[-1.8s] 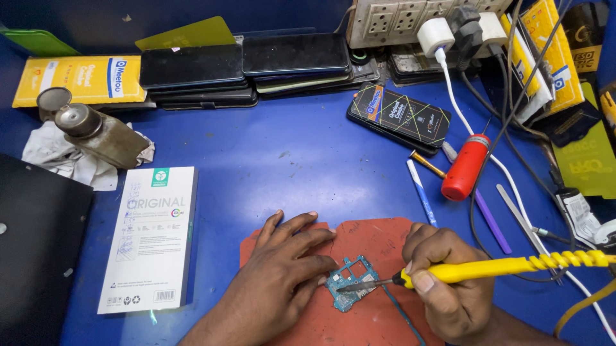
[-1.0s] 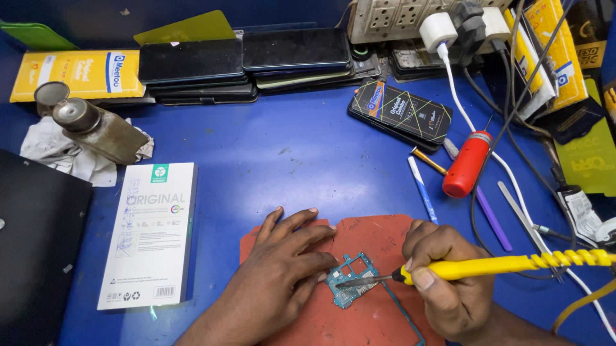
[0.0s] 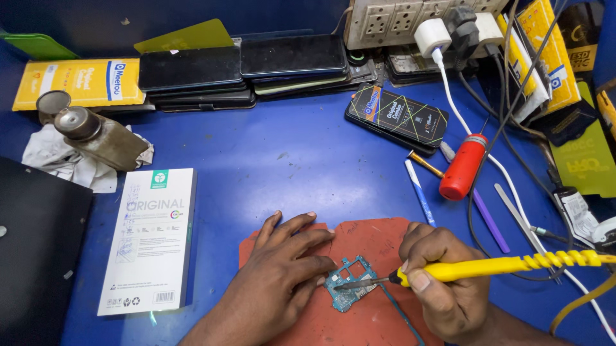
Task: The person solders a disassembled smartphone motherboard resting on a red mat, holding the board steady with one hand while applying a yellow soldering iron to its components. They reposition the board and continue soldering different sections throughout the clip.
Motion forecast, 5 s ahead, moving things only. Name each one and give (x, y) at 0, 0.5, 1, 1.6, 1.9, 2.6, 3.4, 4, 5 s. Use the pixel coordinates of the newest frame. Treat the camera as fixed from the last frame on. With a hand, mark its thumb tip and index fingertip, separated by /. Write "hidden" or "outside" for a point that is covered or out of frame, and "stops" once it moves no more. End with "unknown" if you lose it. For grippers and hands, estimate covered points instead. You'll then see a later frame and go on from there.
yellow soldering iron: (454, 271) (455, 271) (453, 271) (452, 271) (452, 272) (453, 270) (453, 271) (454, 272) (555, 228)
left hand: (320, 281)/(331, 274) (318, 282)/(330, 273) (319, 279)/(330, 274) (318, 279)/(329, 274) (319, 279)/(330, 273) (319, 279)/(329, 274) (323, 285)/(328, 272) (324, 283)/(329, 273) (342, 332)/(351, 272)
right hand: (416, 272)/(415, 270) (418, 273)/(416, 270) (414, 272)/(413, 269) (415, 273)/(411, 270) (415, 273)/(410, 270) (415, 273)/(412, 270) (419, 272)/(415, 270) (417, 273)/(415, 271) (529, 225)/(511, 227)

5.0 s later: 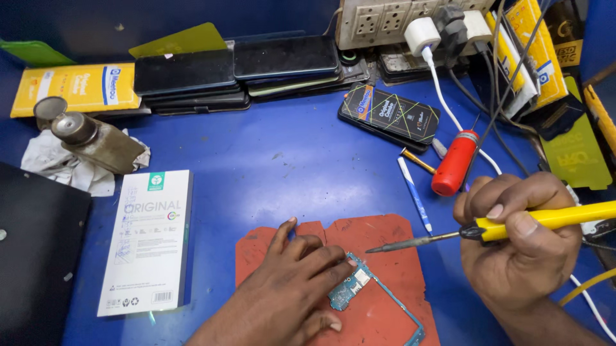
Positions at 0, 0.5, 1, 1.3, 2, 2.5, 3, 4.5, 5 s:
yellow soldering iron: (544, 220) (570, 214) (502, 235) (470, 245) (471, 242) (465, 246) (462, 249) (458, 249) (453, 250)
blue smartphone motherboard: (352, 284) (330, 287) (334, 289) (340, 289) (342, 282) (335, 279) stops
left hand: (339, 329)/(347, 269) (320, 266)/(312, 270) (340, 327)/(322, 254) (330, 318)/(338, 253) (326, 312)/(332, 260) (339, 328)/(310, 257) (337, 319)/(314, 252) (333, 319)/(313, 255) (333, 319)/(314, 257)
right hand: (518, 217)/(501, 220) (552, 210)/(528, 217) (476, 234)/(470, 230) (442, 248)/(440, 246) (441, 250)/(440, 250) (436, 251)/(435, 248) (431, 251)/(431, 248) (423, 252)/(421, 251) (419, 253)/(418, 253)

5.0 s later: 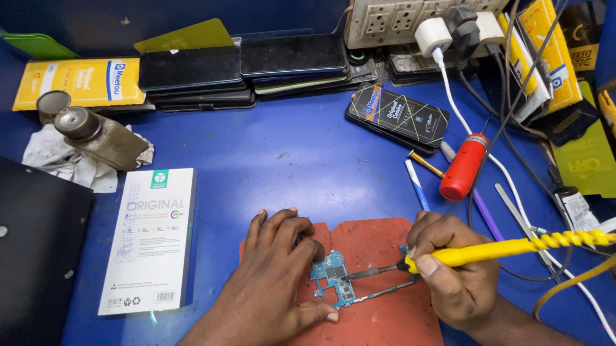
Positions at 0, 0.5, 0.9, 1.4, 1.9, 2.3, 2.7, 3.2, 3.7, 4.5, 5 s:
yellow soldering iron: (460, 256) (460, 257) (458, 259) (455, 258) (451, 258) (449, 258) (448, 259) (456, 251) (459, 239) (454, 243) (455, 244)
blue smartphone motherboard: (334, 280) (334, 279) (334, 279) (333, 279) (333, 279) (333, 280) (332, 279) (334, 283) (335, 289) (337, 291) (342, 291)
left hand: (335, 322)/(317, 258) (335, 323)/(319, 257) (335, 323)/(318, 258) (334, 321)/(320, 253) (336, 320)/(320, 254) (339, 319)/(321, 254) (332, 318)/(319, 253) (331, 319)/(321, 260) (317, 311)/(328, 251) (308, 304)/(338, 256) (308, 295)/(336, 265)
right hand: (426, 258)/(424, 258) (422, 259)/(421, 259) (423, 260)/(422, 260) (417, 259)/(416, 259) (414, 259)/(412, 259) (413, 260)/(411, 261) (410, 260)/(409, 260) (420, 252)/(418, 250) (425, 240)/(424, 241) (419, 245)/(418, 244) (420, 245)/(420, 244)

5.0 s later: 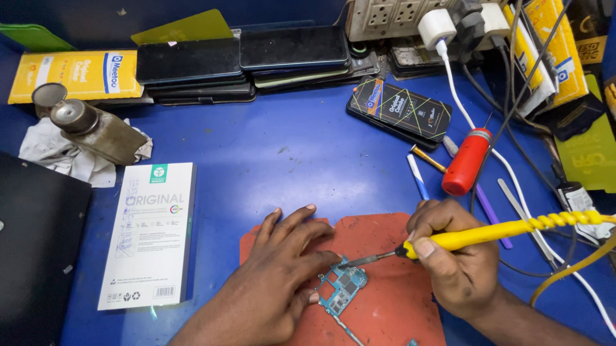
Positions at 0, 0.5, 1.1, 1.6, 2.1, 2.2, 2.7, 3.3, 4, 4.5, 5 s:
left hand: (308, 290)/(336, 261) (305, 293)/(327, 261) (303, 292)/(328, 271) stops

